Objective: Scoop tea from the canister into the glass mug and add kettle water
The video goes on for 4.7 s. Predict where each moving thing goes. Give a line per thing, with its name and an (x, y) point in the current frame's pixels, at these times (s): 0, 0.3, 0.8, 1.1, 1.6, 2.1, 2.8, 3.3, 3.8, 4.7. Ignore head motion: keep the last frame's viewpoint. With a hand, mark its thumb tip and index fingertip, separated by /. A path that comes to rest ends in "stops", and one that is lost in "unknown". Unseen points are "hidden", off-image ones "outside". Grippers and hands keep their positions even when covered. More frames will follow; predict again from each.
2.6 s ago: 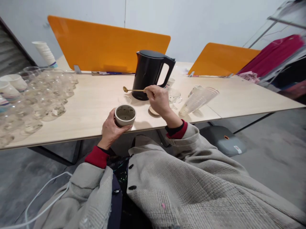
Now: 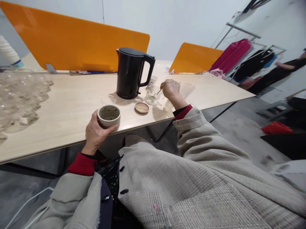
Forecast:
ceramic tea canister: (109, 118) (109, 117) (110, 118) (111, 119) (109, 121) (107, 121) (84, 111) (88, 91) (95, 90) (101, 90)
round wooden lid: (142, 107) (142, 107) (139, 109) (136, 107) (106, 118) (106, 117) (78, 103) (86, 82) (94, 82) (100, 83)
left hand: (116, 125)/(100, 109) (115, 125)/(100, 110) (116, 126)/(101, 110) (118, 127)/(103, 111) (119, 126)/(104, 111) (117, 126)/(104, 110) (93, 116)/(73, 107) (95, 96)/(81, 86) (101, 93)/(91, 85) (106, 95)/(97, 84)

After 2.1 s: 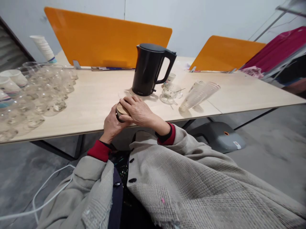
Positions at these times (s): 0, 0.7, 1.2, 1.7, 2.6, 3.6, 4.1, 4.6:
ceramic tea canister: (122, 114) (103, 103) (107, 85) (113, 85) (118, 85) stops
round wooden lid: (123, 109) (99, 95) (105, 77) (113, 77) (118, 78) stops
black electric kettle: (148, 69) (148, 69) (148, 69) (148, 69) (148, 69) (148, 70) (149, 73) (158, 86)
left hand: (131, 120)/(120, 103) (110, 108)/(94, 99) (113, 90)/(101, 80) (118, 88)/(109, 79) (122, 90)/(115, 79) (111, 72)/(101, 66) (150, 109)/(149, 102) (151, 102)/(135, 88)
right hand: (117, 117)/(118, 102) (144, 103)/(141, 100) (140, 111)/(139, 108) (139, 112)/(140, 109) (121, 107)/(120, 98) (165, 60)/(167, 60) (166, 60)/(165, 70) (185, 75)/(185, 89)

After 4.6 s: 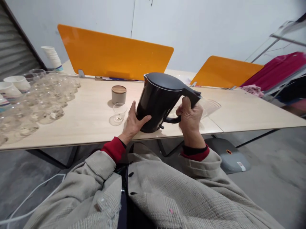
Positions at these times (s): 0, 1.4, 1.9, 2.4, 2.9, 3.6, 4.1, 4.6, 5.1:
black electric kettle: (158, 102) hidden (153, 104) (152, 104) (151, 105) (150, 104) (150, 104) (151, 99) (152, 96)
left hand: (150, 117)/(135, 101) (151, 124)/(150, 111) (151, 122)/(149, 110) (150, 122)/(149, 111) (149, 121)/(149, 111) (150, 122)/(149, 111) (149, 122)/(149, 111) (148, 121)/(146, 108) (152, 120)/(135, 101)

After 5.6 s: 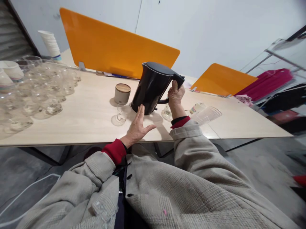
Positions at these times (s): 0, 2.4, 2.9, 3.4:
left hand: (157, 127)/(145, 104) (140, 124)/(142, 116) (116, 116)/(116, 107) (113, 114)/(111, 106)

